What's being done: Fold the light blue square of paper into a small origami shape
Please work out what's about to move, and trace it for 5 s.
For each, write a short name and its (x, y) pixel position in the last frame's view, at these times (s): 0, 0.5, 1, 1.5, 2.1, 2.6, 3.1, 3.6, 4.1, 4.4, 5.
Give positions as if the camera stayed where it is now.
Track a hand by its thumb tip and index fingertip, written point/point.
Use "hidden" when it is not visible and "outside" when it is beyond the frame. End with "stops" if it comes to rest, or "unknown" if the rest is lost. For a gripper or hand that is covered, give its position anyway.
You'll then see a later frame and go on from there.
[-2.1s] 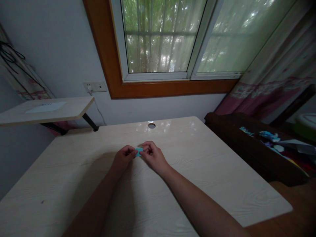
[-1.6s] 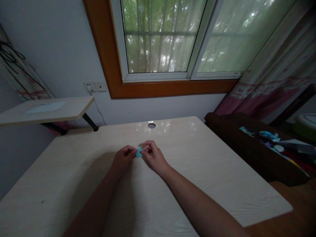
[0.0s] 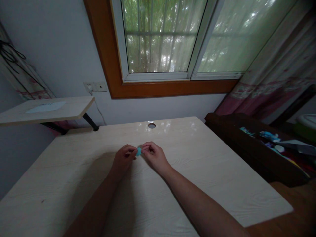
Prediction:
left hand: (137, 151)/(138, 152) (137, 150)/(138, 149) (137, 151)/(139, 152) (138, 152)/(139, 155) (140, 154)/(140, 158) (139, 153)/(138, 159) (138, 153)/(138, 158) (137, 152)/(137, 156) (138, 152)/(138, 154) (139, 154)/(138, 158) (140, 155)/(139, 159)

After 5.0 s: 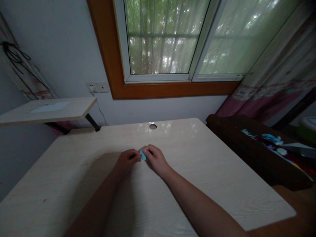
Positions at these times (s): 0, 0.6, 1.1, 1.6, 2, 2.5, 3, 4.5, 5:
left hand: (141, 156)/(140, 160) (138, 152)/(137, 156) (139, 153)/(139, 156) (135, 151)/(136, 155) (139, 152)/(140, 154) (139, 152)/(139, 155) (137, 151)/(137, 154) (135, 148)/(137, 149) (141, 153)/(141, 157)

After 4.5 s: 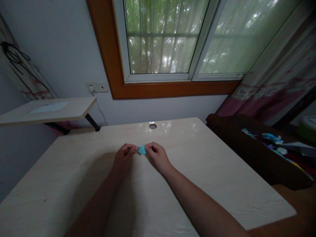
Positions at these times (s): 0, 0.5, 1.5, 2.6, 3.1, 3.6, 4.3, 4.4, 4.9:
left hand: (135, 148)/(137, 149) (141, 153)/(141, 157) (139, 152)/(139, 155) (140, 152)/(139, 155) (137, 150)/(137, 152) (134, 147)/(134, 150) (139, 151)/(138, 154) stops
right hand: (147, 148)/(145, 149) (144, 151)/(142, 152) (144, 151)/(143, 152) (146, 147)/(145, 150) (146, 147)/(144, 149) (144, 150)/(142, 152) (144, 149)/(143, 151) (144, 150)/(143, 152) (142, 152)/(142, 154)

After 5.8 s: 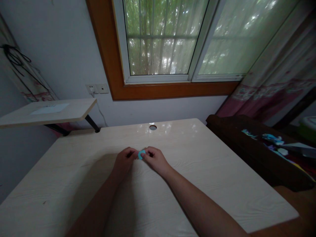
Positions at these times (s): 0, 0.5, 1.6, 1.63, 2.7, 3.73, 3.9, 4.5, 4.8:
right hand: (142, 154)/(144, 157) (144, 152)/(144, 154) (149, 146)/(146, 148) (149, 146)/(146, 148) (143, 154)/(142, 154) stops

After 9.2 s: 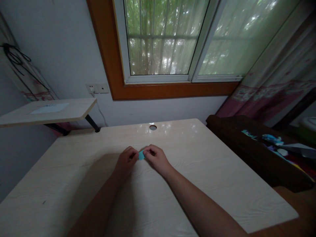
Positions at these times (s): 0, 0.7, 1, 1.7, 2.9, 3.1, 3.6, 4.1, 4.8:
left hand: (139, 154)/(139, 158) (141, 155)/(141, 158) (141, 156)/(141, 159) (136, 151)/(137, 155) (138, 153)/(137, 157) (138, 153)/(137, 156) (139, 154)/(139, 156) (139, 154)/(138, 158) (137, 152)/(137, 150)

